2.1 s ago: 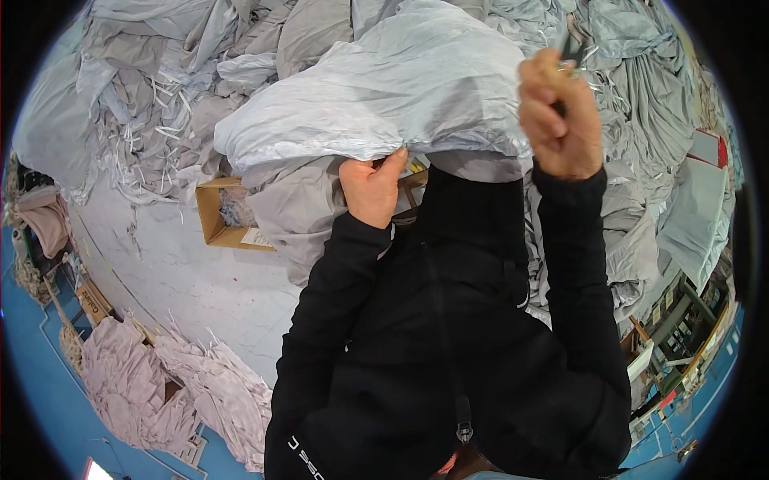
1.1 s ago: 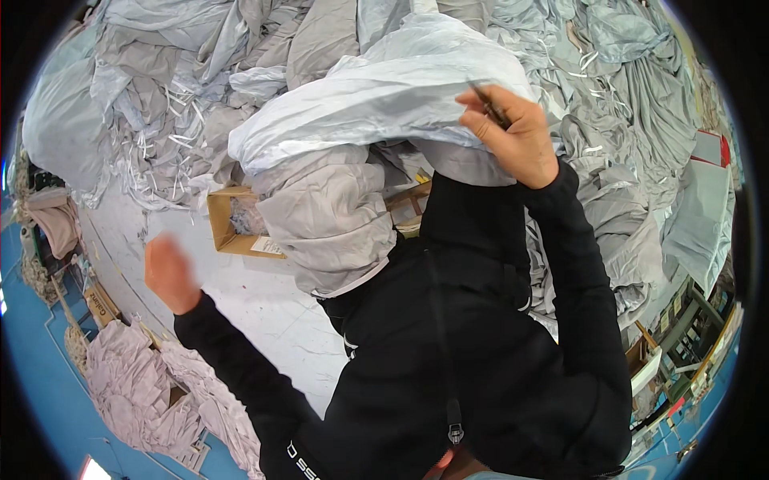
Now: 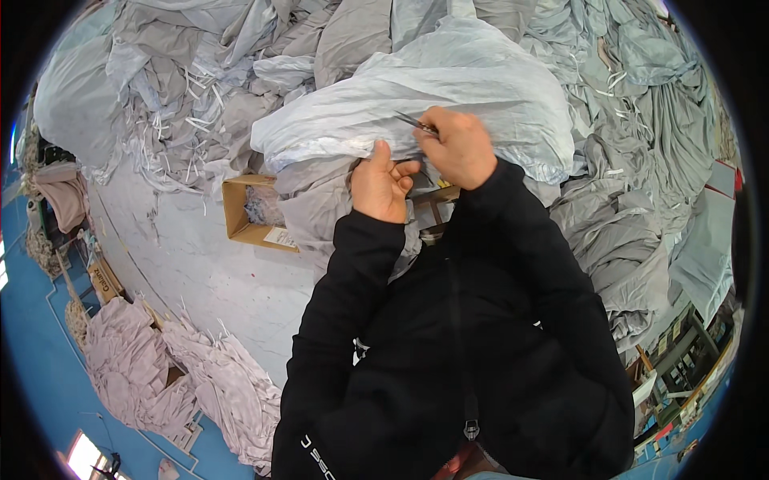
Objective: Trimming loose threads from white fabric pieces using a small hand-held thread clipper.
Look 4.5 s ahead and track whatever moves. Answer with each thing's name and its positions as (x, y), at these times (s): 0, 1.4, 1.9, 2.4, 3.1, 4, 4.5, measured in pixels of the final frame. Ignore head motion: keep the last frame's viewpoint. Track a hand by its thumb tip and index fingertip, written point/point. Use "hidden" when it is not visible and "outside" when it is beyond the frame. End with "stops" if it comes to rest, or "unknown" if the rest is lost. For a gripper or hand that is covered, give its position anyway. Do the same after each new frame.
small black thread clipper: (419, 125) (521, 160) (534, 175) (445, 159) (433, 158) (552, 176) (532, 172)
pale blue-white fabric piece: (427, 96) (452, 94) (451, 96) (445, 99) (440, 97) (423, 99) (438, 95)
left hand: (378, 137)/(393, 142) (435, 147)/(436, 130) (410, 138)/(406, 142) (406, 157)/(399, 161) (410, 159)/(404, 164) (218, 231)/(205, 223) (419, 156)/(427, 158)
right hand: (417, 132)/(425, 126) (493, 164)/(492, 174) (505, 181)/(503, 191) (455, 171)/(456, 145) (442, 166)/(441, 146) (525, 181)/(547, 146) (518, 167)/(531, 154)

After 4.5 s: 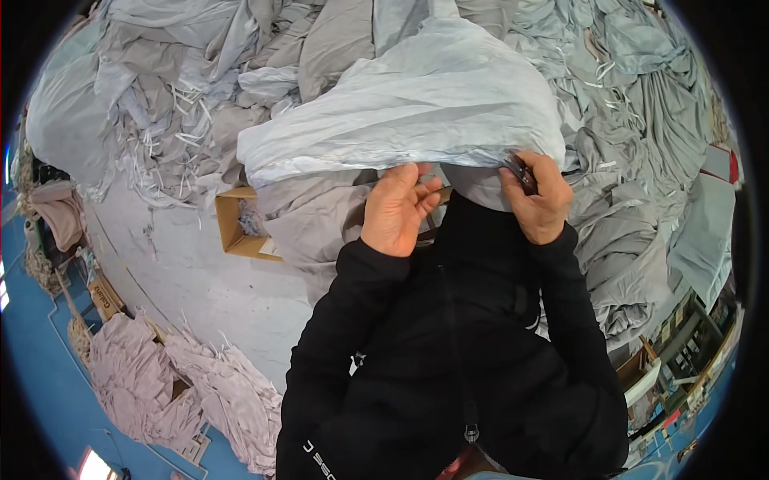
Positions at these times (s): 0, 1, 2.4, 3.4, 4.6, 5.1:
small black thread clipper: (523, 175) (470, 161) (495, 173) (461, 170) (526, 179) (545, 172)
pale blue-white fabric piece: (423, 103) (429, 109) (438, 111) (437, 108) (451, 107) (450, 103)
left hand: (407, 165)/(416, 166) (427, 174)/(426, 165) (420, 169)/(419, 172) (377, 197)/(375, 200) (304, 153)/(317, 138) (209, 181)/(226, 169)
right hand: (509, 170)/(521, 156) (452, 164)/(455, 157) (477, 178)/(480, 159) (470, 182)/(472, 157) (541, 179)/(536, 162) (522, 169)/(545, 140)

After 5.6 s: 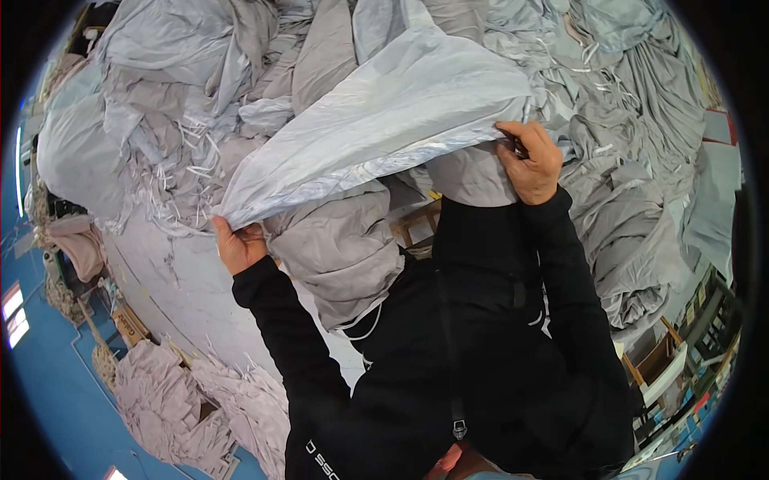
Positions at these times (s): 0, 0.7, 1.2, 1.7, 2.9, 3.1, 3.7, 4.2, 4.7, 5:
small black thread clipper: (517, 146) (527, 189) (521, 194) (506, 175) (574, 133) (572, 134) (544, 150) (499, 154) (497, 159) (504, 153)
pale blue-white fabric piece: (390, 115) (391, 138) (406, 131) (415, 135) (404, 127) (405, 126) (409, 131) (389, 129) stops
left hand: (212, 216)/(223, 204) (235, 222)/(250, 224) (325, 214)/(333, 216) (361, 193)/(368, 171) (214, 238)/(226, 221) (214, 237)/(226, 222) (224, 226)/(235, 224) (468, 162)/(448, 153) (454, 163)/(450, 164) (463, 157)/(454, 160)
right hand: (505, 146)/(504, 124) (533, 187)/(519, 169) (523, 188)/(516, 172) (510, 171)/(502, 152) (565, 118)/(569, 113) (563, 120)/(566, 115) (532, 145)/(539, 130) (492, 154)/(492, 136) (483, 169)/(477, 142) (491, 159)/(487, 134)

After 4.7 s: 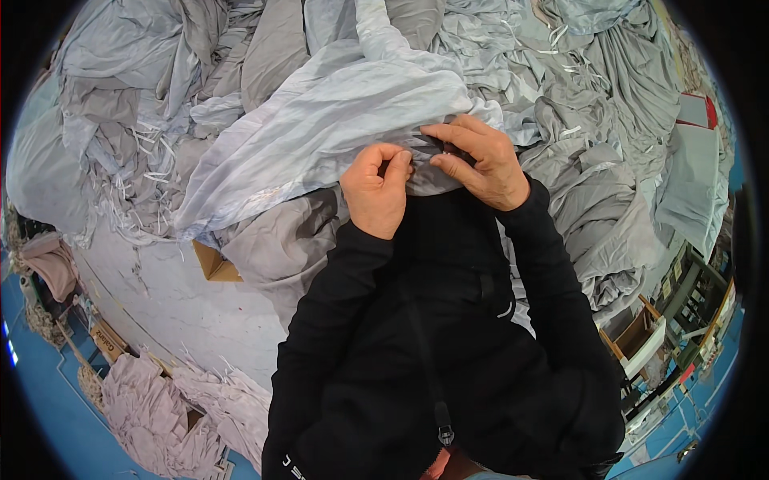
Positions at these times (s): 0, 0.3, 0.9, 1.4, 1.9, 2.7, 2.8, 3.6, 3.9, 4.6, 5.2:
small black thread clipper: (454, 149) (462, 143) (444, 145) (436, 148) (430, 151) (444, 144) (448, 144) (503, 147) (521, 148) (497, 150) (435, 129)
left hand: (407, 155)/(403, 157) (417, 148)/(407, 151) (410, 147)/(405, 152) (412, 152)/(407, 157) (412, 155)/(409, 160) (285, 247)/(290, 252) (209, 271)/(214, 274) (205, 244)/(193, 245) (287, 215)/(274, 207) (341, 125)/(320, 127) (242, 185)/(246, 191)
right hand: (439, 160)/(432, 132) (447, 150)/(443, 122) (451, 158)/(444, 130) (449, 160)/(439, 132) (446, 162)/(436, 138) (451, 153)/(444, 127) (452, 152)/(445, 126) (489, 148)/(493, 125) (506, 148)/(513, 128) (479, 149)/(488, 126) (422, 132)/(429, 113)

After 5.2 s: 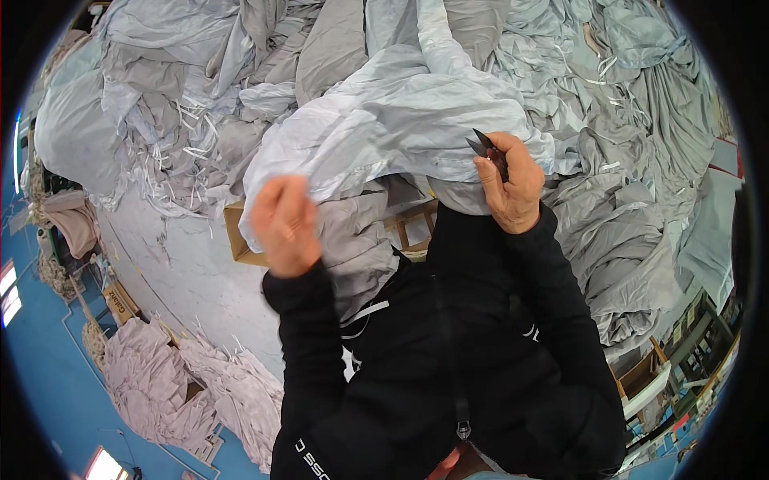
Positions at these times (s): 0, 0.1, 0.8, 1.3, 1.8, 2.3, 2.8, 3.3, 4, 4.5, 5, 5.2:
small black thread clipper: (491, 152) (493, 152) (558, 184) (516, 168) (547, 161) (531, 158) (514, 167) stops
pale blue-white fabric piece: (396, 122) (394, 125) (420, 121) (416, 121) (426, 116) (422, 116) (425, 114) (414, 122) (401, 120) (404, 121) (407, 123) (398, 118)
left hand: (295, 179)/(298, 186) (218, 230)/(225, 235) (194, 228)/(181, 225) (480, 172)/(476, 161) (496, 167)/(500, 156) (477, 152)/(477, 162) (459, 147)/(460, 161) (396, 161)/(393, 166) (448, 171)/(457, 157) (425, 157)/(429, 154) (417, 175)/(424, 182) (433, 152)/(442, 165)
right hand: (478, 154)/(488, 136) (483, 155)/(492, 135) (537, 175)/(550, 156) (501, 164)/(507, 155) (526, 163)/(522, 164) (514, 155)/(513, 140) (493, 170)/(506, 147) (493, 167)/(505, 148) (495, 165)/(508, 149) (498, 164)/(510, 151) stops

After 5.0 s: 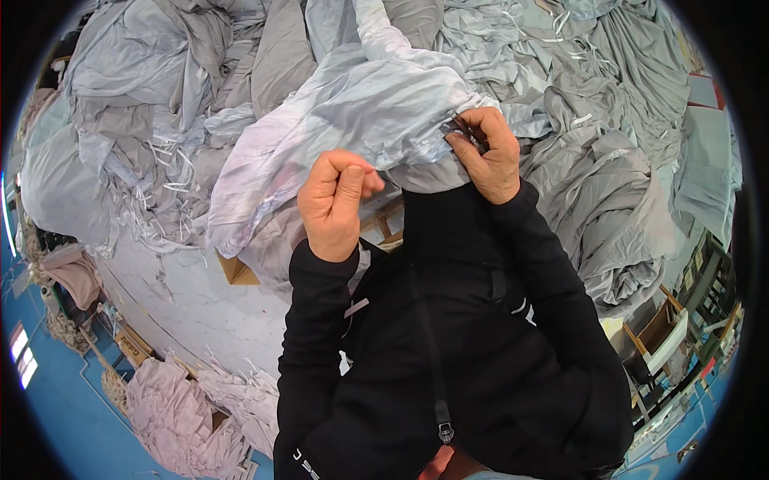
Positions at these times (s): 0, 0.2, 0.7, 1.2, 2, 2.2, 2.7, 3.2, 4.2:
small black thread clipper: (469, 134) (468, 133) (475, 134) (478, 132) (478, 131) (476, 133) (472, 191) stops
pale blue-white fabric piece: (345, 118) (341, 116) (341, 125) (338, 128) (346, 124) (344, 125) (357, 138) stops
left hand: (359, 165)/(367, 170) (367, 139)/(378, 149) (374, 173)/(372, 181) (392, 196)/(378, 189) (389, 161)/(390, 177) (387, 167)/(387, 180) (422, 197)/(427, 197) (433, 206)/(439, 207) (436, 211)/(442, 214)
right hand: (453, 136)/(462, 122) (454, 135)/(462, 122) (458, 133)/(467, 122) (461, 130)/(468, 120) (464, 130)/(471, 120) (464, 133)/(471, 122) (459, 195)/(464, 168) (460, 196)/(469, 171) (470, 196)/(476, 176)

